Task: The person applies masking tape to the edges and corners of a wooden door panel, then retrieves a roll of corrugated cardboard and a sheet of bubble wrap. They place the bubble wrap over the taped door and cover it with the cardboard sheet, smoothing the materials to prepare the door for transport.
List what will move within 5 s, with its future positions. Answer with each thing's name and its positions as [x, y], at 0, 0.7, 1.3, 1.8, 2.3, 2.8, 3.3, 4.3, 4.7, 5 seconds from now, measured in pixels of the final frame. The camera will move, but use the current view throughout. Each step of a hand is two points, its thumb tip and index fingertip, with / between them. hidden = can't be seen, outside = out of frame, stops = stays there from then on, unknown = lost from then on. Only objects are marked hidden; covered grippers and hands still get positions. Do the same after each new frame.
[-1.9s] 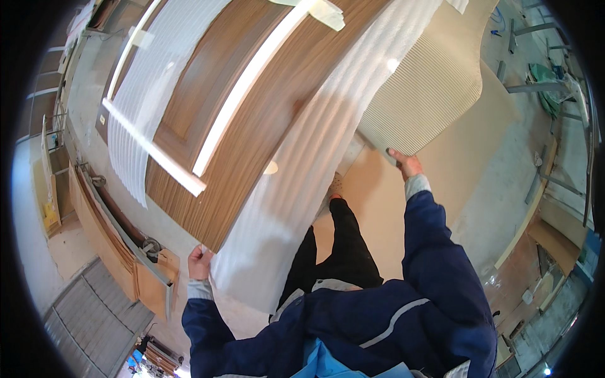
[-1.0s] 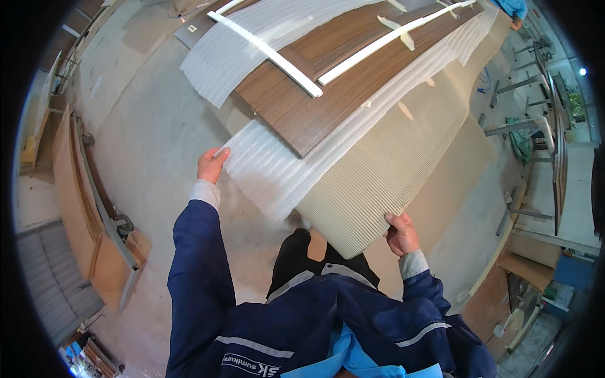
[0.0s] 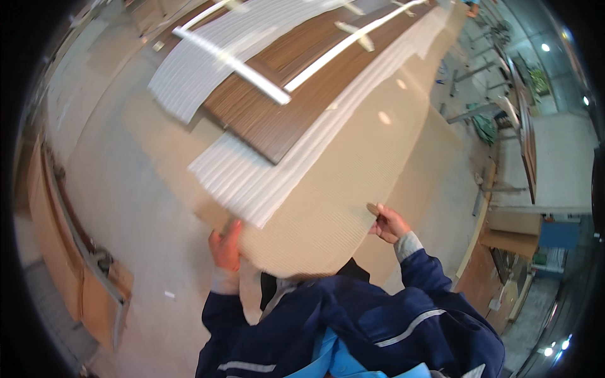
brown corrugated cardboard sheet: [354, 165] [378, 121] [396, 95] [399, 83] [383, 46] [401, 83] [381, 75] [360, 38] [354, 37] [366, 31]
left hand: [236, 224]/[234, 218] [323, 236]/[314, 227] [348, 198]/[347, 199] [332, 221]/[347, 218] [272, 156]/[283, 149] [346, 168]/[345, 156] [320, 149]/[313, 138] [294, 113]/[288, 108] [282, 116]/[281, 113] [282, 117]/[280, 119]
right hand: [382, 200]/[370, 200] [386, 146]/[373, 151] [421, 102]/[409, 101] [401, 66]/[388, 64] [389, 39]/[375, 37] [403, 56]/[392, 56] [402, 53]/[390, 51] [391, 37]/[375, 42] [379, 37]/[367, 50] [404, 28]/[389, 36]

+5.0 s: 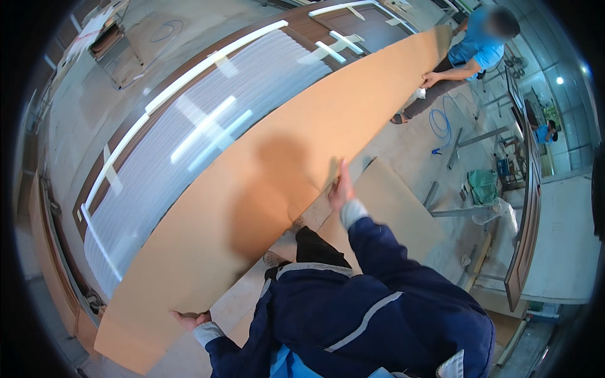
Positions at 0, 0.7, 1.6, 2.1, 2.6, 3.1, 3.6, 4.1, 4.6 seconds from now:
brown corrugated cardboard sheet: [274, 175] [300, 152] [270, 183] [323, 131] [290, 162] [218, 225] [182, 252] [185, 250] [151, 296]
left hand: [168, 310]/[177, 296] [221, 267]/[233, 249] [229, 273]/[231, 258] [217, 276]/[222, 267] [223, 281]/[227, 270] [195, 292]/[201, 283] [155, 342]/[158, 333] [156, 345]/[157, 334] [133, 370]/[138, 348]
right hand: [338, 162]/[322, 165] [381, 110]/[368, 116] [383, 103]/[370, 111] [397, 87]/[390, 92] [371, 80]/[387, 75] [258, 194]/[250, 157] [194, 284]/[175, 252] [173, 305]/[154, 275] [158, 323]/[145, 294]

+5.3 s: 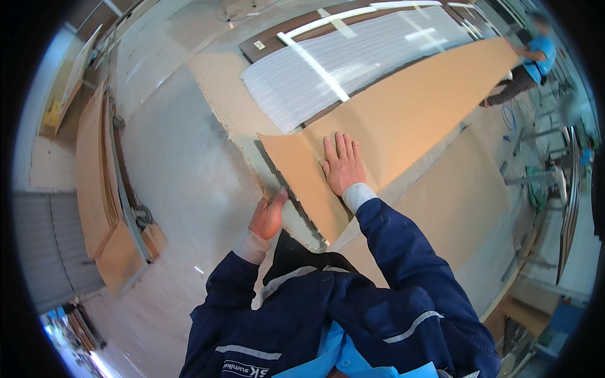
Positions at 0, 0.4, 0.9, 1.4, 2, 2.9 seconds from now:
brown corrugated cardboard sheet: [397, 118] [404, 110] [411, 94] [426, 77] [374, 126] [332, 121]
white ribbed foam wrap strip: [359, 59] [359, 59] [359, 59] [378, 45] [431, 84] [417, 60]
left hand: [283, 192]/[291, 186] [306, 185]/[311, 201] [330, 183]/[335, 195] [348, 167]/[357, 167] [380, 145]/[375, 161] [294, 109]/[307, 87]
right hand: [322, 162]/[329, 139] [326, 161]/[336, 160] [326, 143]/[328, 135] [395, 39]/[393, 41] [452, 137]/[443, 142] [399, 173]/[399, 187]

